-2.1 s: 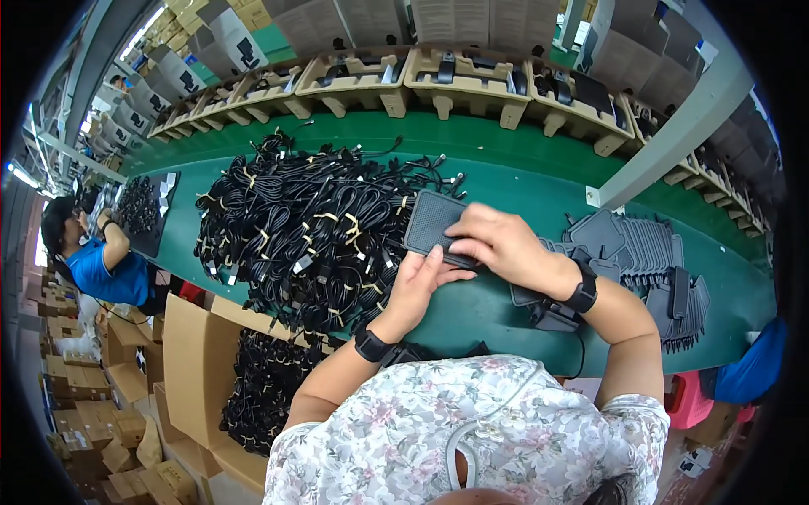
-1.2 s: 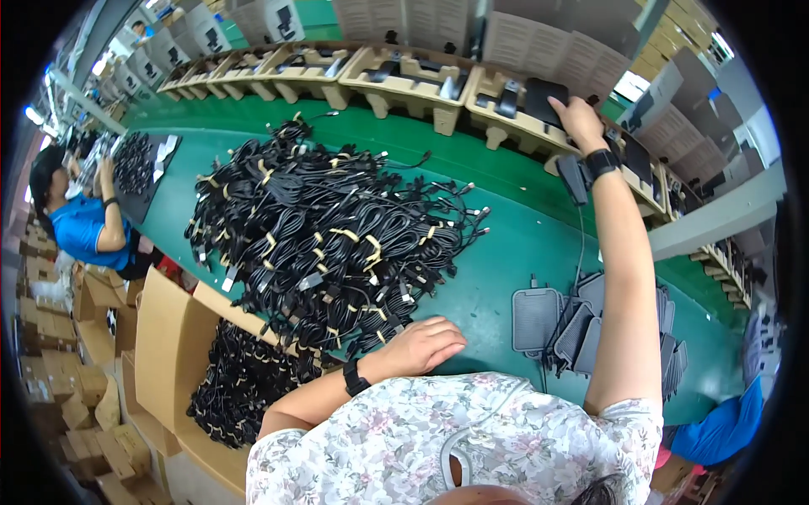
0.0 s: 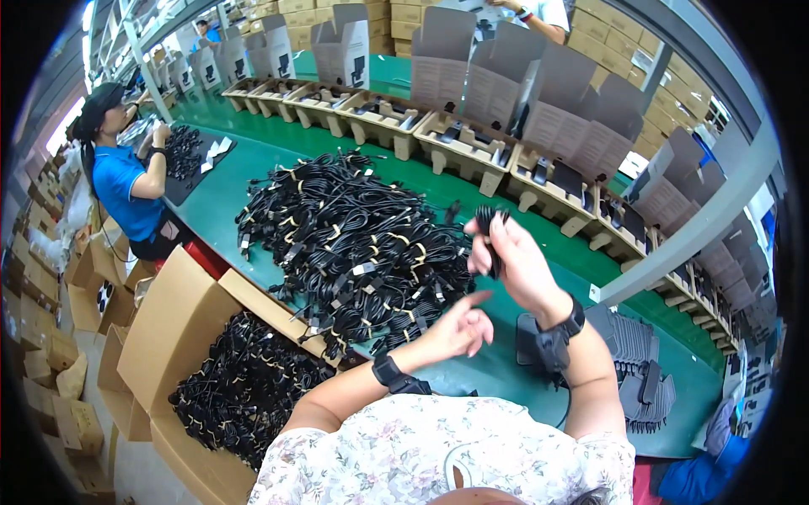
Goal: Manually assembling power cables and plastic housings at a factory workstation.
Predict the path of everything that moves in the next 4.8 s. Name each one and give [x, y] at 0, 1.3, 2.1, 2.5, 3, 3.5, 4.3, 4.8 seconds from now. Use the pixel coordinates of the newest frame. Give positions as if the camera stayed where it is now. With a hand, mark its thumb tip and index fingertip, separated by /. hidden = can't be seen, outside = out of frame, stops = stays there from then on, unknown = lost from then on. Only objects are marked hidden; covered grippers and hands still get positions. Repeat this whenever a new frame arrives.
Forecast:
bundled black cable: [488, 237] [549, 164] [551, 182] hidden hidden hidden hidden hidden
dark gray plastic plate: hidden hidden hidden hidden hidden hidden [641, 370] [610, 276]
left hand: [481, 318]/[493, 311] [478, 352]/[492, 347] [475, 354]/[488, 347] [472, 349]/[485, 344] [467, 347]/[479, 343] [466, 341]/[476, 341] [463, 336]/[473, 337] [471, 341]/[480, 342]
right hand: [494, 215]/[470, 223] [546, 164]/[551, 164] [562, 167]/[563, 171] [542, 167]/[546, 169] [544, 166]/[547, 168] [552, 174]/[554, 174] [634, 377]/[654, 378] [631, 277]/[642, 274]

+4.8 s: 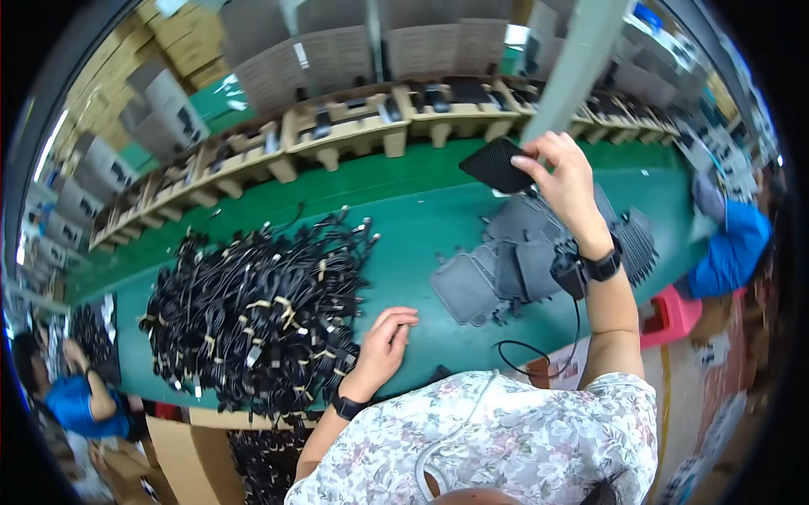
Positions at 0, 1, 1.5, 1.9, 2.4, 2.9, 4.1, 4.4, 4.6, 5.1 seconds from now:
dark gray plastic plate: [497, 165] [419, 121] [384, 105] stops
bundled black cable: hidden hidden [246, 255] [237, 260] [230, 231] [254, 210] [399, 266] [415, 313] [414, 303] [391, 114]
left hand: [403, 326]/[412, 320] [416, 326]/[423, 319] [412, 317]/[418, 312] [408, 311]/[415, 304] [414, 312]/[421, 308] [411, 314]/[415, 302] [407, 285]/[430, 286] [411, 297]/[422, 310] [410, 293]/[419, 309] [391, 279]/[397, 275]
right hand: [521, 154]/[532, 142] [330, 128]/[331, 113] [242, 272]/[236, 251] [239, 269]/[244, 256] [225, 253]/[221, 235] [255, 230]/[257, 223] [412, 276]/[395, 243] [421, 313]/[384, 291] [429, 309]/[403, 288] [405, 118]/[400, 106]

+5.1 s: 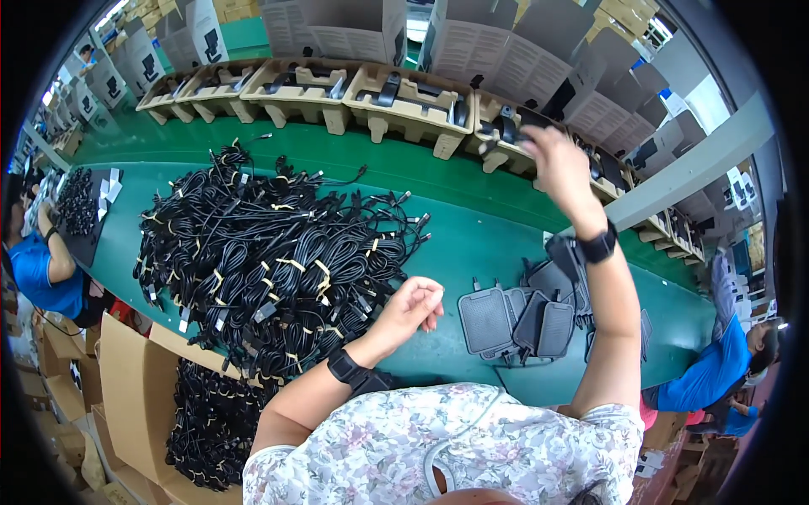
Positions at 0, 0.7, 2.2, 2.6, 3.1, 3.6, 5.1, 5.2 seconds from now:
bundled black cable: [511, 136] hidden [512, 120] hidden hidden hidden hidden hidden
dark gray plastic plate: hidden hidden hidden hidden [520, 307] [500, 308] [543, 119] [531, 110]
dark gray plastic plate: [485, 321] [485, 321] [485, 321] [485, 321] [485, 321] [474, 320] [480, 355] [480, 355]
left hand: [435, 293]/[440, 290] [429, 301]/[434, 297] [429, 301]/[432, 295] [434, 304]/[435, 297] [445, 317]/[447, 295] [447, 316]/[444, 282] [450, 312]/[467, 293] [451, 316]/[467, 297]
right hand: [525, 148]/[524, 134] [487, 105]/[489, 106] [503, 122]/[508, 122] [500, 139]/[511, 132] [539, 303]/[549, 262] [481, 344]/[479, 295] [556, 114]/[561, 107] [549, 97]/[559, 91]

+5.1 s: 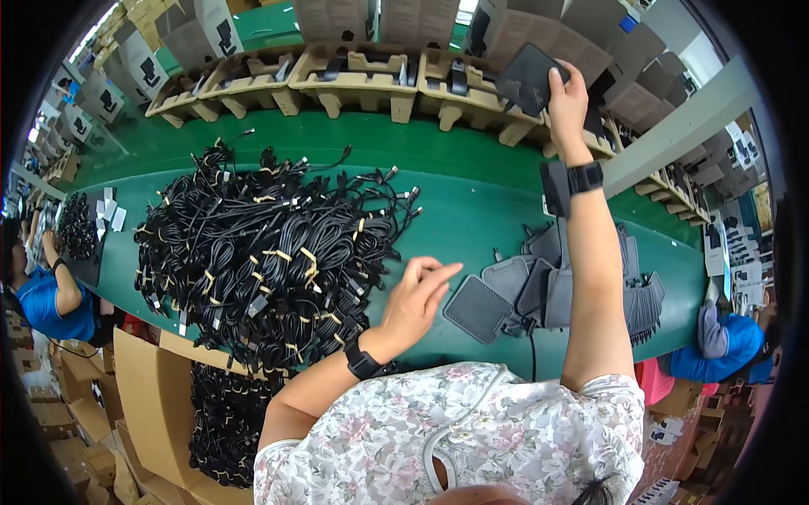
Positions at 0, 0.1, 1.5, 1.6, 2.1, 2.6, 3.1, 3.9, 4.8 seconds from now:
dark gray plastic plate: [530, 78] [518, 71] [544, 98] stops
bundled black cable: hidden hidden hidden hidden [349, 272] [451, 234] [419, 277] [531, 64] [506, 72]
left hand: [441, 286]/[456, 266] [443, 290]/[457, 270] [452, 300]/[459, 277] [452, 293]/[458, 270] [442, 285]/[444, 260] [411, 262]/[427, 252] [424, 278]/[427, 266] [428, 292]/[436, 272] [426, 302]/[439, 285]
right hand: [543, 72]/[549, 64] [536, 55]/[547, 49] [325, 287]/[316, 273] [335, 288]/[317, 273] [342, 285]/[332, 255] [440, 235]/[433, 217] [443, 287]/[448, 258] [530, 71]/[534, 64] [503, 72]/[511, 73]

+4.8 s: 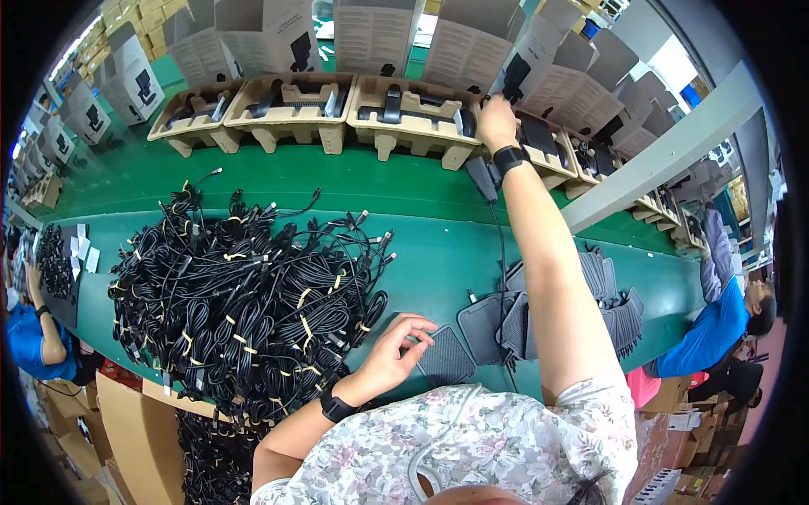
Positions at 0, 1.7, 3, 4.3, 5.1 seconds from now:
dark gray plastic plate: [445, 357] [475, 319] hidden hidden hidden
bundled black cable: hidden hidden hidden [423, 282] [485, 93]
left hand: [422, 349]/[434, 332] [404, 323]/[416, 312] [420, 330]/[429, 318] [409, 315]/[412, 292] [420, 324]/[417, 293]
right hand: [483, 103]/[491, 104] [446, 373]/[428, 342] [419, 118]/[413, 107] [429, 299]/[409, 264] [492, 93]/[494, 83]

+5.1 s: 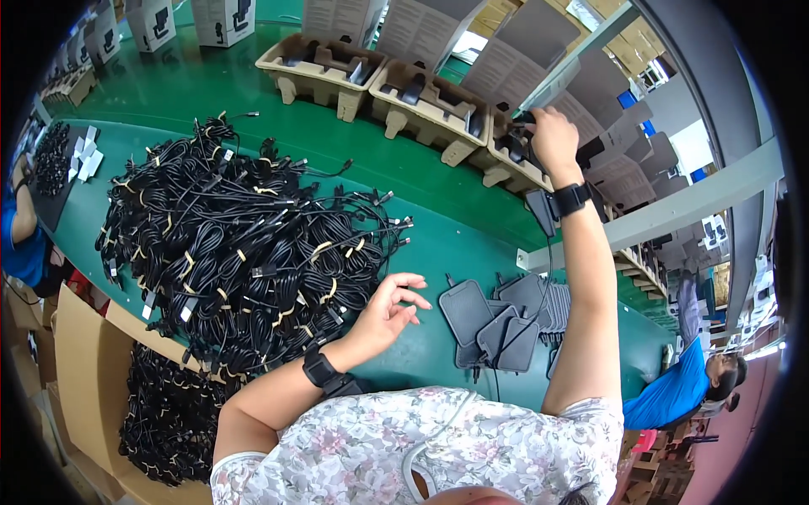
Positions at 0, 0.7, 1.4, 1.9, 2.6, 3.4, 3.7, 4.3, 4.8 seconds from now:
bundled black cable: [523, 121] [507, 117] hidden hidden hidden hidden hidden hidden hidden
dark gray plastic plate: [465, 311] [465, 311] [465, 311] [447, 309] [474, 247] [511, 133] hidden hidden hidden
bundled black cable: hidden hidden hidden hidden hidden hidden [392, 223] [434, 233] [483, 297]
left hand: [417, 311]/[422, 280] [412, 317]/[422, 288] [406, 308]/[419, 287] [423, 323]/[434, 281] [437, 327]/[439, 306] [438, 332]/[440, 311] [438, 326]/[435, 306] [453, 325]/[457, 299] [461, 344]/[471, 317]
right hand: [530, 123]/[534, 114] [503, 123]/[508, 126] [514, 147]/[521, 136] [454, 304]/[458, 282] [505, 226]/[496, 216] [519, 125]/[524, 119] [381, 198]/[392, 197] [421, 246]/[422, 216] [485, 294]/[478, 276]

